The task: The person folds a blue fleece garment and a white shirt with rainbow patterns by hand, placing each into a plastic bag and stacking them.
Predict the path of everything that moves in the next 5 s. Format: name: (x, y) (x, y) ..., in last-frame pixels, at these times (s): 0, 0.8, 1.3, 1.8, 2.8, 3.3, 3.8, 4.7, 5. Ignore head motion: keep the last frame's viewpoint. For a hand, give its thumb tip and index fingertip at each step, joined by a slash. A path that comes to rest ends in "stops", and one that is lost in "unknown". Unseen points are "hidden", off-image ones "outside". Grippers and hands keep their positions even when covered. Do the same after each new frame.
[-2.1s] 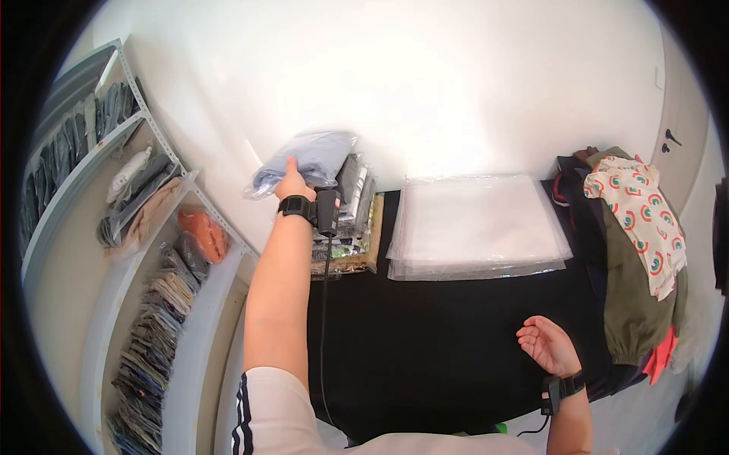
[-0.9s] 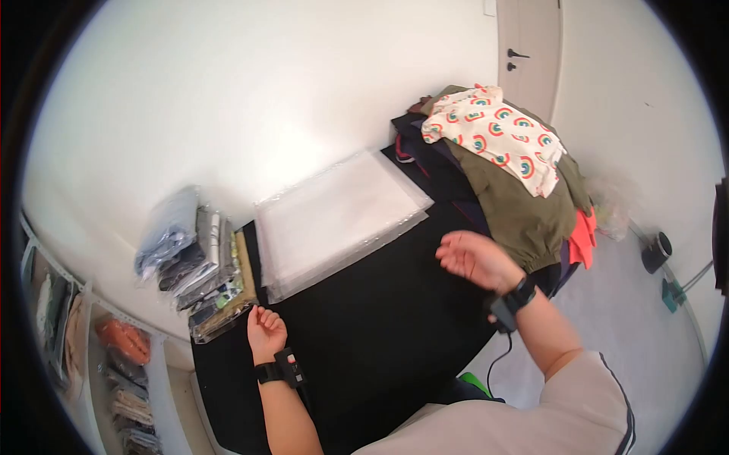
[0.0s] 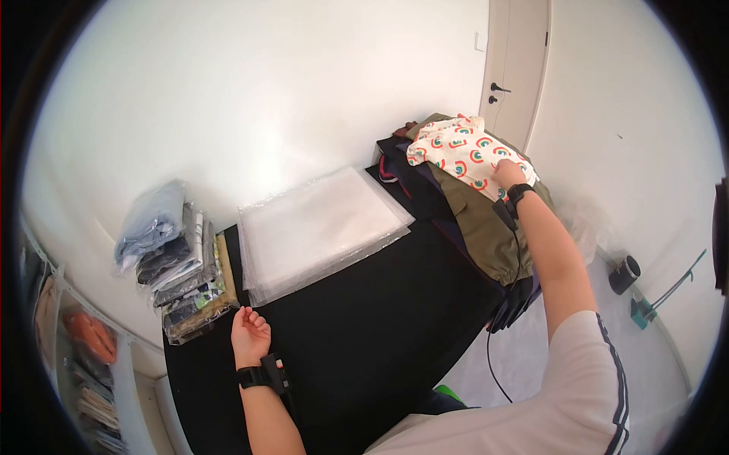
white rainbow-print shirt: (469, 154) (410, 331) (422, 322) (464, 350) (462, 375) (405, 394) outside (386, 344) (368, 339)
left hand: (241, 306)/(246, 311) (242, 305)/(247, 308) (254, 301)/(263, 304) (400, 315)/(405, 301) (455, 311)/(445, 298) (107, 353)/(117, 305) unknown
right hand: (492, 176)/(498, 172) (427, 369)/(423, 367) (446, 237)/(447, 234) (541, 293)/(524, 292) (472, 344)/(484, 307) (541, 241)/(528, 239) outside (487, 325)/(485, 336) (486, 333)/(489, 343)

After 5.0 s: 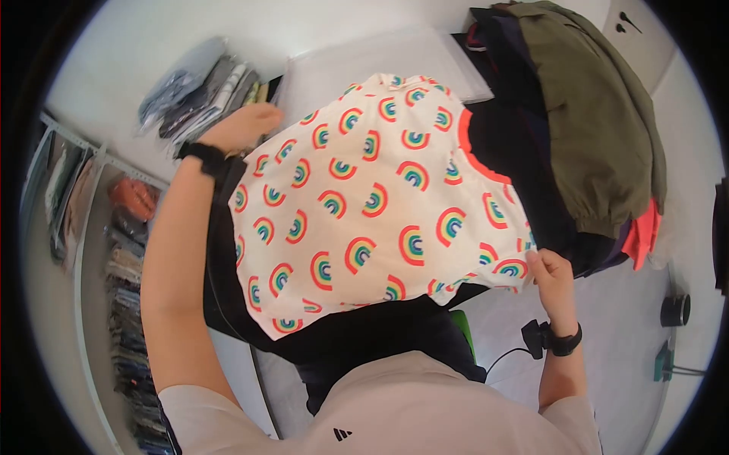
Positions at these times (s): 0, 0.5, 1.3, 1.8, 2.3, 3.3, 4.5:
white rainbow-print shirt: (376, 199) (364, 213) (351, 233) (329, 199) (344, 186) (334, 191) (313, 196)
left hand: (277, 121)/(281, 122) (241, 311)/(249, 318) (262, 339)/(267, 324) (203, 269)/(218, 249) (254, 294)/(242, 289) (229, 235)/(230, 222) (219, 280)/(221, 283)
right hand: (525, 256)/(525, 271) (502, 285)/(499, 272) (541, 273)/(528, 246) (476, 108)/(460, 112) (497, 172)/(496, 176) (452, 154)/(437, 140) (348, 256)/(343, 250)

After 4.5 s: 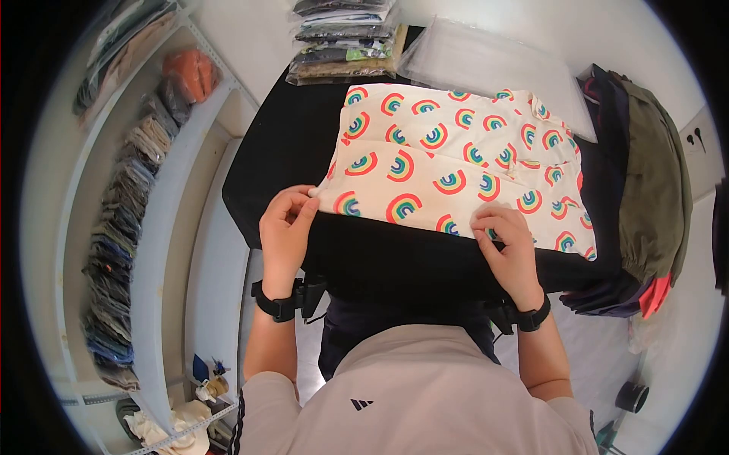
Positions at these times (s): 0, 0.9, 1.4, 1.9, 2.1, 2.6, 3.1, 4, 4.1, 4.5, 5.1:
white rainbow-print shirt: (456, 163) (456, 142) (438, 158) (436, 163) (445, 167) (470, 173) (468, 173) (462, 163) (465, 165) (460, 195) (474, 196)
left hand: (313, 199)/(311, 203) (325, 212)/(312, 176) (338, 213)/(338, 204) (324, 198)/(315, 184) (328, 205)/(320, 188) (325, 202)/(322, 191) (250, 145)/(250, 130) (356, 90)/(356, 84) (349, 86)/(350, 78) (332, 184)/(343, 175) (343, 135)/(353, 123)
right hand: (480, 234)/(482, 227) (359, 143)/(374, 133) (351, 107)/(359, 114) (504, 142)/(504, 138) (557, 172)/(557, 170) (584, 186)/(581, 179) (605, 158)/(605, 153) (563, 99)/(560, 93) (581, 113)/(577, 103) (573, 238)/(563, 219) (604, 186)/(601, 183)

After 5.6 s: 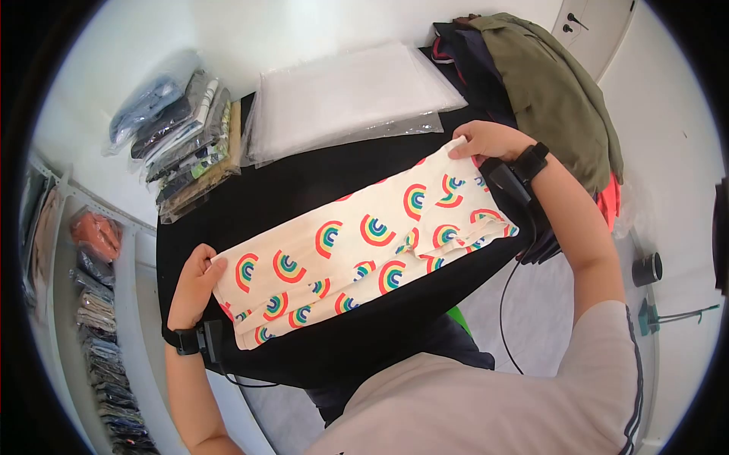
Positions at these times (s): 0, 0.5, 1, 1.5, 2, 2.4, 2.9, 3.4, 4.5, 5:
white rainbow-print shirt: (367, 245) (343, 257) (351, 256) (329, 265) (345, 266) (423, 225) (409, 230) (394, 235) (394, 235) (366, 257)
left hand: (224, 261)/(222, 263) (226, 268)/(236, 268) (223, 287)/(242, 294) (187, 308)/(200, 283) (185, 294)/(200, 270) (425, 177)/(423, 179) (376, 283)/(379, 237) (367, 307)/(368, 301) (365, 302)/(367, 280) (336, 284)/(327, 286)
right hand: (449, 155)/(453, 155) (436, 256)/(424, 217) (429, 268)/(421, 232) (337, 287)/(328, 244) (347, 323)/(333, 279) (495, 211)/(474, 213) (465, 226)/(466, 196) (466, 229)/(464, 201) (426, 293)/(422, 254) (413, 247)/(396, 236)

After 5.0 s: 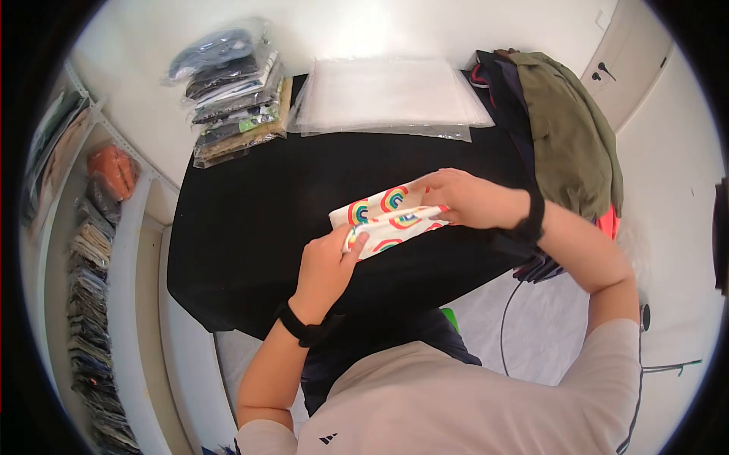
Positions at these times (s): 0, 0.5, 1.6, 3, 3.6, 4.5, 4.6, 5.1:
white rainbow-print shirt: (393, 222) (394, 218) (525, 199) (571, 233) (582, 231) (474, 233) (465, 213) (432, 185)
clear plastic bag: hidden hidden hidden (395, 174) (397, 189) (422, 198) (425, 196) (429, 196)
left hand: (365, 236)/(354, 240) (361, 227)/(351, 238) (300, 148)/(297, 148) (381, 246)/(355, 206) (400, 273)/(400, 239) (431, 245)/(452, 200) (453, 252)/(470, 206) (457, 254)/(480, 210)
right hand: (435, 220)/(422, 208) (425, 216)/(411, 202) (533, 213)/(518, 204) (579, 247)/(564, 237) (562, 260)/(566, 237) (488, 242)/(477, 229) (466, 221)/(464, 211) (460, 185)/(452, 182)

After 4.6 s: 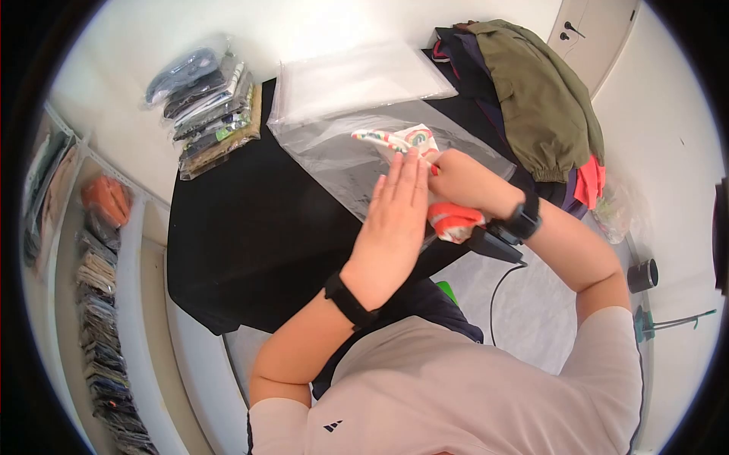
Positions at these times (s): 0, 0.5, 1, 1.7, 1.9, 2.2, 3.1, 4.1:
white rainbow-print shirt: (424, 173) (396, 156) (379, 136) (354, 107) (353, 110) (353, 110) (351, 142) (349, 165)
clear plastic bag: (385, 165) (389, 164) (396, 171) (379, 147) (372, 159) (372, 200) (369, 202) (362, 224)
left hand: (414, 209)/(421, 163) (420, 212)/(432, 165) (388, 220)/(407, 170) (377, 229)/(404, 181) (344, 234)/(367, 186) (280, 292)/(295, 265) (314, 256)/(310, 215) (292, 277)/(294, 252)
right hand: (430, 182)/(428, 174) (424, 153)/(418, 151) (392, 146)/(401, 129) (357, 127)/(367, 105) (373, 198)/(359, 178) (478, 211)/(460, 197) (341, 206)/(325, 172) (442, 223)/(434, 187)

